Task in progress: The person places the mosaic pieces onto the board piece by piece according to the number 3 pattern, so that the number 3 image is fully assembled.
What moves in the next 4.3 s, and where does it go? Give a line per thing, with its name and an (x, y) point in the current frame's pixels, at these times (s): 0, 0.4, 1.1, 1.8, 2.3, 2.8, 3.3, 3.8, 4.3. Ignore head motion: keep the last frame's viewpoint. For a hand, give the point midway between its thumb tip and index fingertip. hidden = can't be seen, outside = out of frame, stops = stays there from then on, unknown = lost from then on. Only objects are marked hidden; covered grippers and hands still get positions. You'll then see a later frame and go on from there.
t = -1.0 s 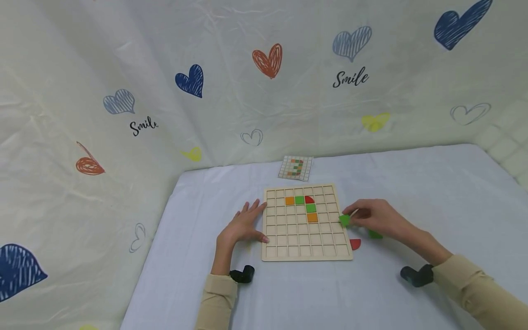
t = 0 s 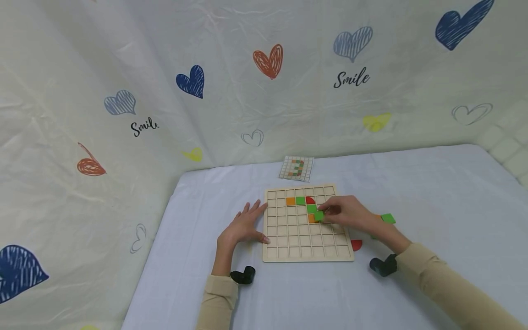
green square tile: (318, 216) (310, 217) (302, 218) stops
green square tile: (375, 237) (375, 237) (375, 237) hidden hidden hidden (376, 231) (377, 232) (369, 227)
right hand: (327, 217) (318, 218) (311, 219) (317, 218) (338, 223) (363, 228) (377, 233) (380, 236) (376, 229)

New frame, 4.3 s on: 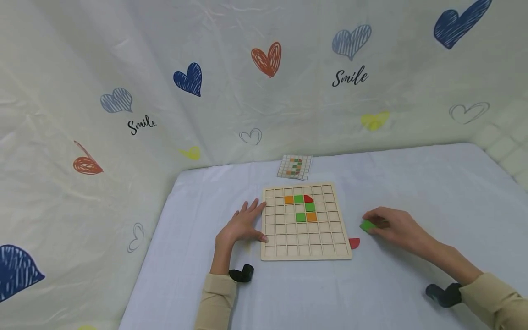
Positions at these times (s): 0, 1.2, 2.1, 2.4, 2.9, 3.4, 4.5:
green square tile: (367, 225) (332, 224) (312, 226) stops
right hand: (374, 228) (341, 226) (321, 228) (321, 228) (322, 228) (332, 226) (361, 243)

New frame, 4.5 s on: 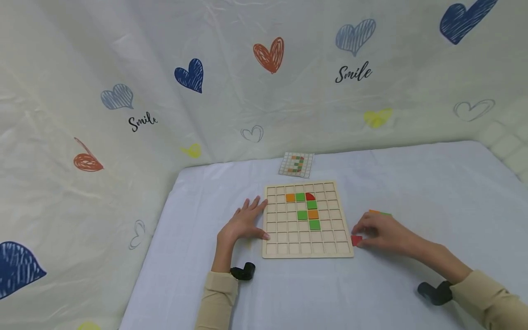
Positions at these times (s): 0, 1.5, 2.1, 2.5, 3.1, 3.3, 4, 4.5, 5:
red quarter-circle tile: (356, 240) (357, 240) (339, 233) (324, 233) (318, 234) stops
right hand: (364, 241) (364, 242) (347, 235) (330, 233) (324, 236) (323, 236) (331, 231) (357, 225) (384, 214)

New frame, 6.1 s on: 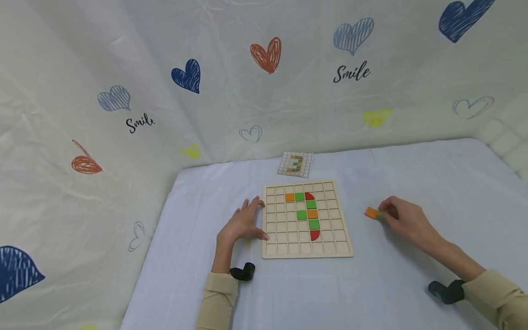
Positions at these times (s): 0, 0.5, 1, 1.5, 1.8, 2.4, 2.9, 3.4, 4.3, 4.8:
green square tile: (382, 215) (359, 214) (335, 220) (316, 225) (309, 230) (303, 235) stops
right hand: (387, 214) (368, 217) (345, 222) (327, 227) (319, 232) (312, 237) (315, 236) (335, 227) (376, 208) (377, 211)

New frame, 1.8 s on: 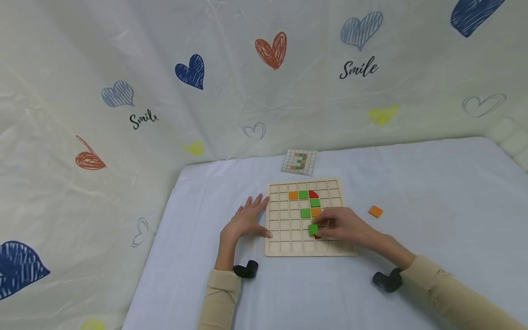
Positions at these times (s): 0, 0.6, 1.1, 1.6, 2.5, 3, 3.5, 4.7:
orange square tile: (375, 212) (375, 212) (375, 212) (375, 212) hidden hidden (374, 210) (340, 218)
right hand: (323, 231) (316, 236) (319, 235) (339, 227) (381, 207) (382, 210) (379, 211) (349, 219)

